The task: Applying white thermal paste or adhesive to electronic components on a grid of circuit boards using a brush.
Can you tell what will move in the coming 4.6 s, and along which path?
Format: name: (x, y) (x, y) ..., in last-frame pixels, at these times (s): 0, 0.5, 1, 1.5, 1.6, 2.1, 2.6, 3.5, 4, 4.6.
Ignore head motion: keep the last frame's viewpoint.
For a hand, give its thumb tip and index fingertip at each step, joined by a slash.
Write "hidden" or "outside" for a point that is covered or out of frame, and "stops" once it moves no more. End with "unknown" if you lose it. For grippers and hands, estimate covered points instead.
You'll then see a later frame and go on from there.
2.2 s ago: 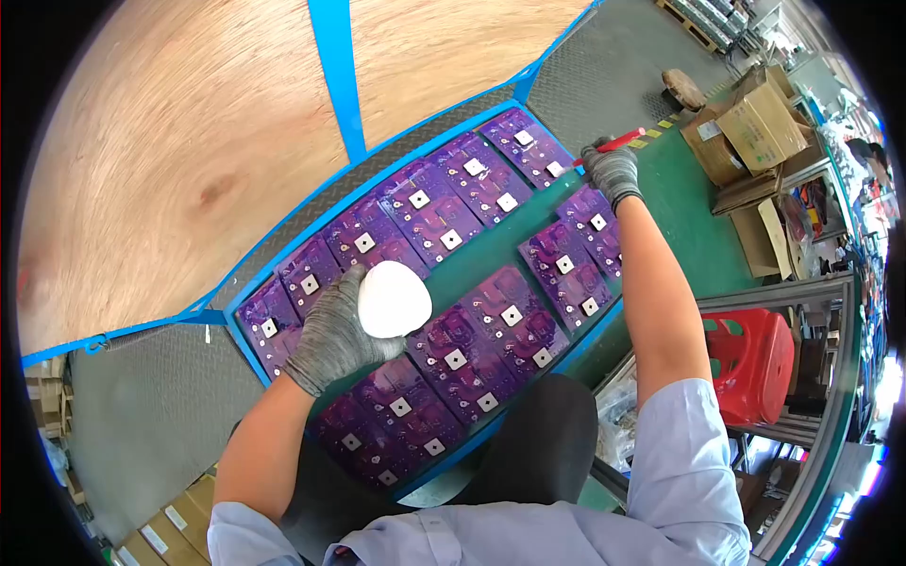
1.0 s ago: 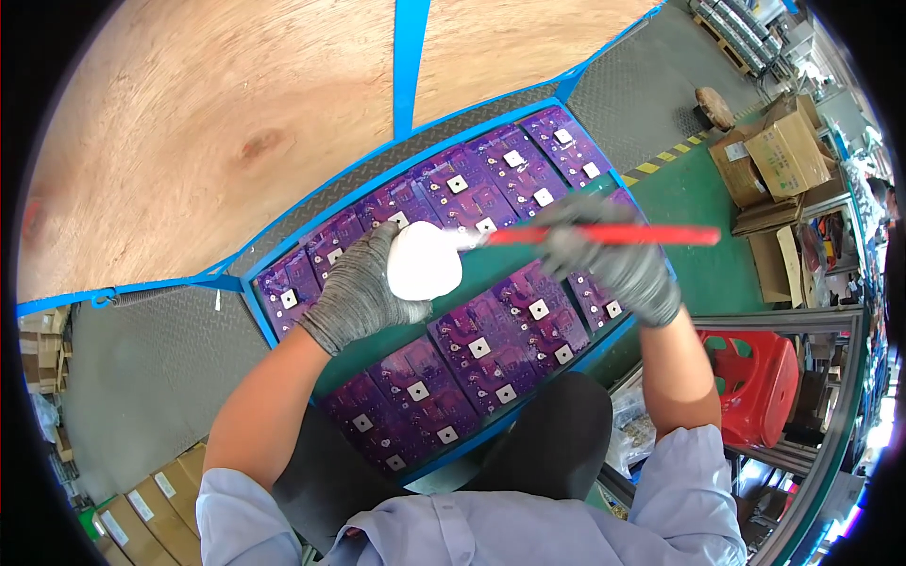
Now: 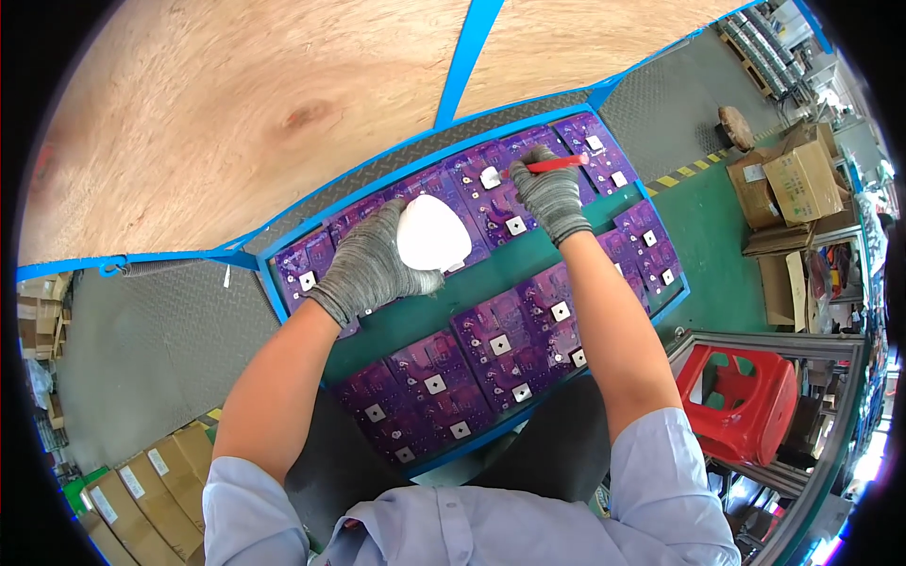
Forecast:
white paste tub: (433, 235) (427, 235) (434, 238) (432, 241) (438, 241) (437, 244) (448, 245) (445, 254) (438, 259) (438, 268)
red-handled brush: (541, 167) (551, 176) (559, 192) (561, 186) (560, 183) (567, 180) (589, 269) (614, 251) (596, 235) (597, 252)
purple circuit board: (497, 194) (502, 211) (506, 211) (506, 211) (506, 211) (506, 211) (506, 211) (506, 211) (506, 208) (528, 213)
left hand: (440, 285)/(401, 204) (432, 287)/(395, 201) (434, 288)/(400, 205) (435, 291)/(401, 209) (436, 290)/(404, 207) (436, 295)/(404, 211) (441, 297)/(420, 202) (440, 301)/(414, 220) (434, 304)/(410, 223) (432, 313)/(414, 229)
right hand: (509, 163)/(517, 164) (520, 180)/(529, 179) (532, 186)/(538, 183) (525, 188)/(528, 184) (531, 183)/(534, 178) (541, 182)/(540, 180) (541, 271)/(533, 255) (585, 245)/(587, 238) (567, 235)/(570, 233) (577, 244)/(579, 246)

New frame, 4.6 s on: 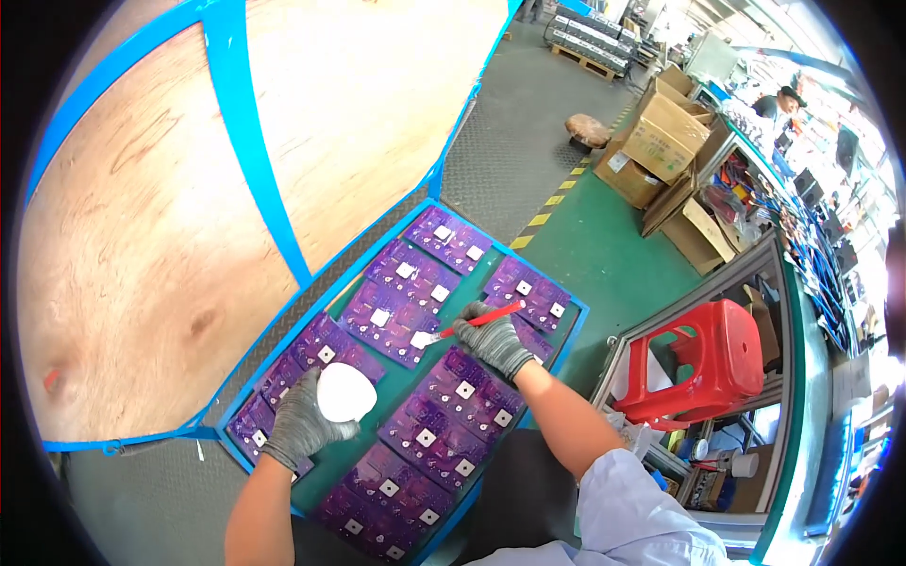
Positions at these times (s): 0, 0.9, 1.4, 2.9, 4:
white paste tub: (345, 393) (347, 389) (346, 388) (385, 380) (370, 389)
red-handled brush: (474, 323) (476, 326) (484, 322) (464, 418) (572, 277)
left hand: (354, 429)/(317, 369) (358, 426)/(322, 368) (356, 423)/(321, 366) (391, 420)/(354, 354) (376, 426)/(339, 365)
right hand: (454, 324)/(458, 325) (455, 324)/(461, 323) (464, 320)/(466, 324) (435, 407)/(424, 394) (556, 274)/(558, 277)

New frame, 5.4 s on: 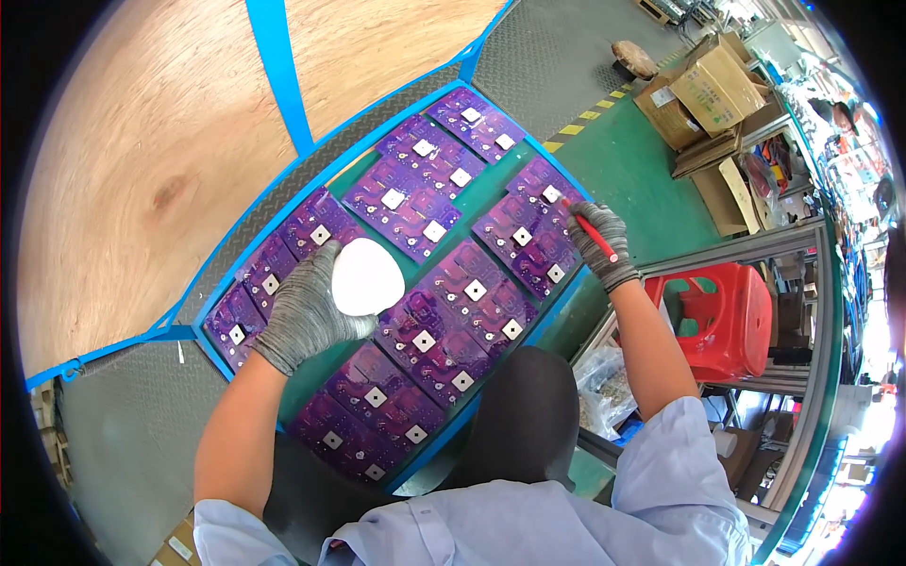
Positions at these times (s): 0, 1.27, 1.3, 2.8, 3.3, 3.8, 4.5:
white paste tub: (367, 277) (373, 274) (373, 274) (380, 284) (383, 281) (390, 281) (387, 300)
red-handled brush: (589, 231) (612, 225) (612, 230) (556, 287) (549, 303) (546, 293) (490, 414)
left hand: (370, 325)/(334, 245) (375, 319)/(340, 240) (376, 317)/(341, 239) (378, 327)/(346, 247) (381, 331)/(349, 247) (387, 328)/(358, 245) (387, 341)/(364, 264)
right hand: (573, 221)/(572, 210) (581, 217)/(582, 223) (590, 217)/(591, 224) (537, 268)/(538, 262) (531, 290)/(531, 279) (534, 278)/(535, 270) (451, 372)/(451, 355)

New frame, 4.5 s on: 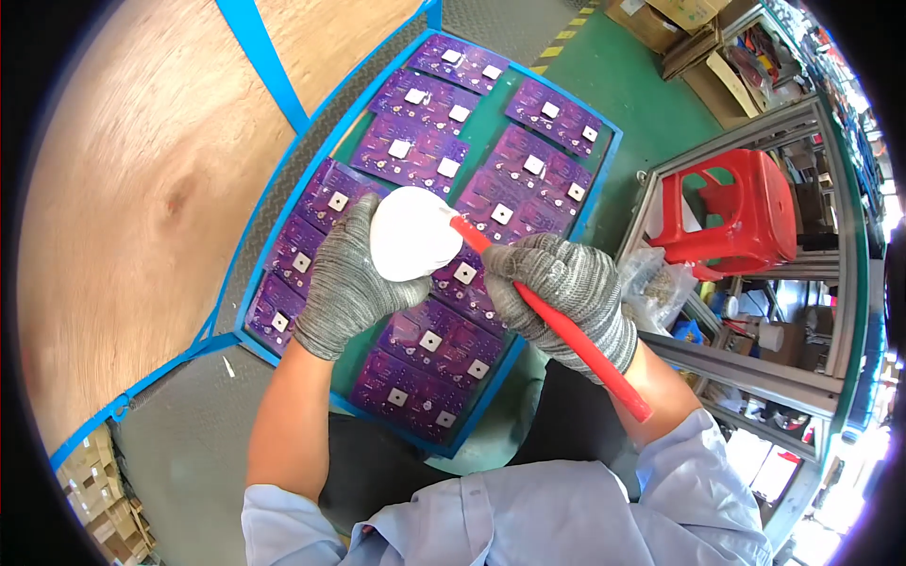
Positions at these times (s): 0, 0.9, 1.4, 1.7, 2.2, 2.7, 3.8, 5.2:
white paste tub: (415, 235) (417, 252) (417, 251) (419, 248) (408, 254) (429, 245) (437, 246) (408, 254)
red-handled brush: (544, 310) (644, 141) (634, 125) (644, 127) (594, 151) (618, 174) (598, 270) (654, 224)
left hand: (424, 274)/(383, 207) (421, 297)/(380, 217) (421, 298)/(380, 218) (420, 296)/(379, 214) (411, 303)/(367, 220) (428, 295)/(385, 209) (436, 289)/(407, 203) (409, 289)/(402, 224)
right hand: (496, 278)/(491, 259) (631, 125)/(632, 132) (621, 116)/(625, 123) (629, 119)/(633, 126) (580, 146)/(584, 144) (600, 162)/(603, 156) (557, 265)/(557, 251) (643, 207)/(642, 211)

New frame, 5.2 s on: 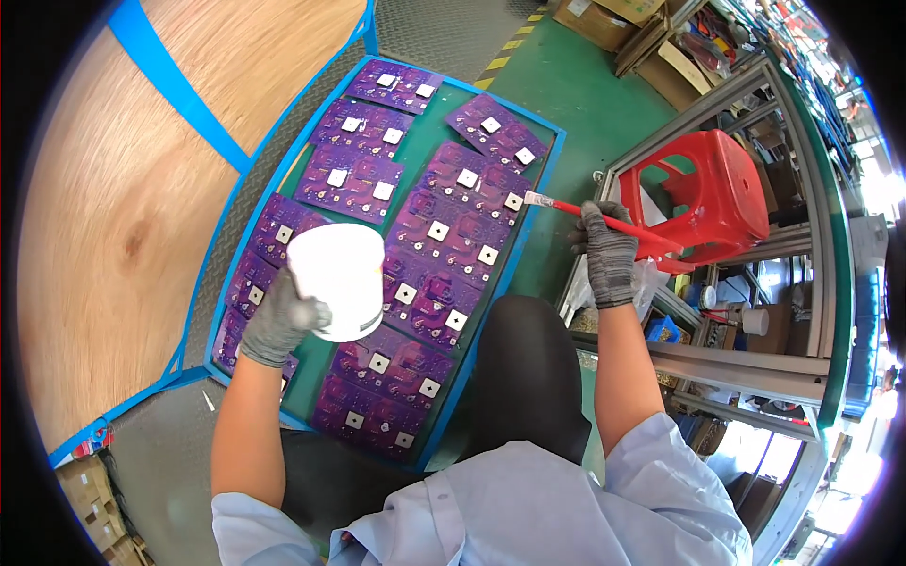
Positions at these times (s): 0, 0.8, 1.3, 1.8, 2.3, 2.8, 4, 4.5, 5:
white paste tub: (338, 280) (333, 294) (339, 287) (345, 290) (353, 291) (352, 291) (355, 292) (333, 295) (334, 267)
red-handled brush: (602, 221) (575, 200) (573, 189) (569, 183) (576, 196) (573, 187) (539, 175) (504, 176) (569, 180)
left hand: (337, 314)/(335, 252) (288, 309)/(347, 258) (300, 301)/(340, 257) (312, 301)/(347, 258) (320, 305)/(351, 261) (323, 301)/(350, 263) (337, 313)/(370, 266) (300, 299)/(319, 278) (291, 280)/(339, 231)
right hand: (587, 204)/(587, 210) (555, 189)/(563, 192) (547, 184)/(555, 189) (546, 175)/(553, 178) (555, 190)/(565, 194) (549, 186)/(559, 190) (513, 165)/(518, 170) (482, 166)/(493, 170) (542, 159)/(540, 166)

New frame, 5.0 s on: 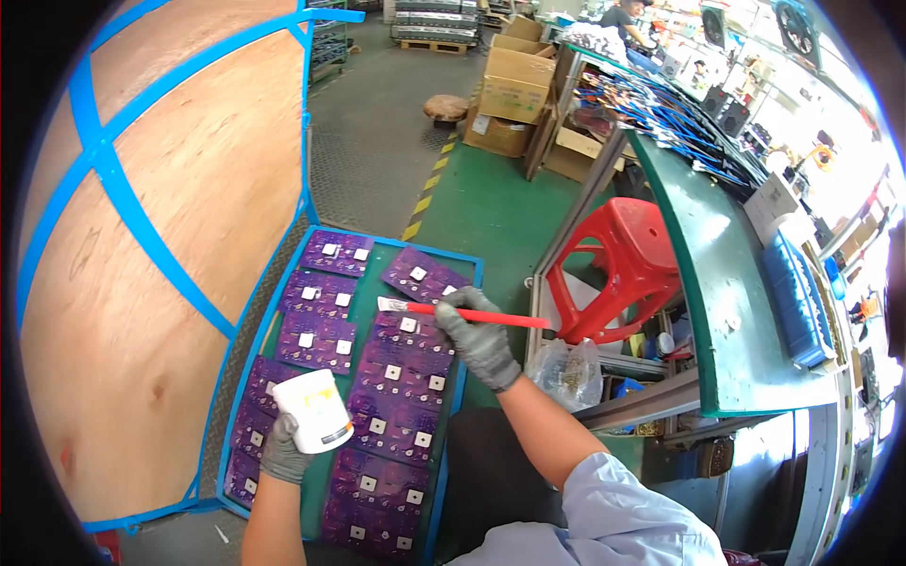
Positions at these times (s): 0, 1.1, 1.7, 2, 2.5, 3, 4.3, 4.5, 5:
white paste tub: (314, 410) (344, 429) (335, 425) (335, 423) (331, 425) (332, 425) (332, 426) (332, 424) (335, 432)
red-handled brush: (463, 314) (432, 431) (454, 354) (444, 352) (438, 358) (447, 361) (434, 404) (441, 401) (434, 425)
left hand: (285, 421)/(314, 385) (352, 463)/(332, 403) (348, 452)/(328, 404) (342, 451)/(321, 402) (341, 450)/(319, 402) (343, 452)/(320, 404) (341, 452)/(317, 403) (341, 456)/(318, 398) (340, 470)/(315, 402)
right hand: (438, 306)/(441, 311) (391, 435)/(380, 423) (430, 356)/(437, 357) (417, 353)/(426, 356) (415, 356)/(424, 359) (426, 361)/(433, 362) (426, 402)/(416, 394) (428, 404)/(418, 396) (409, 431)/(392, 423)

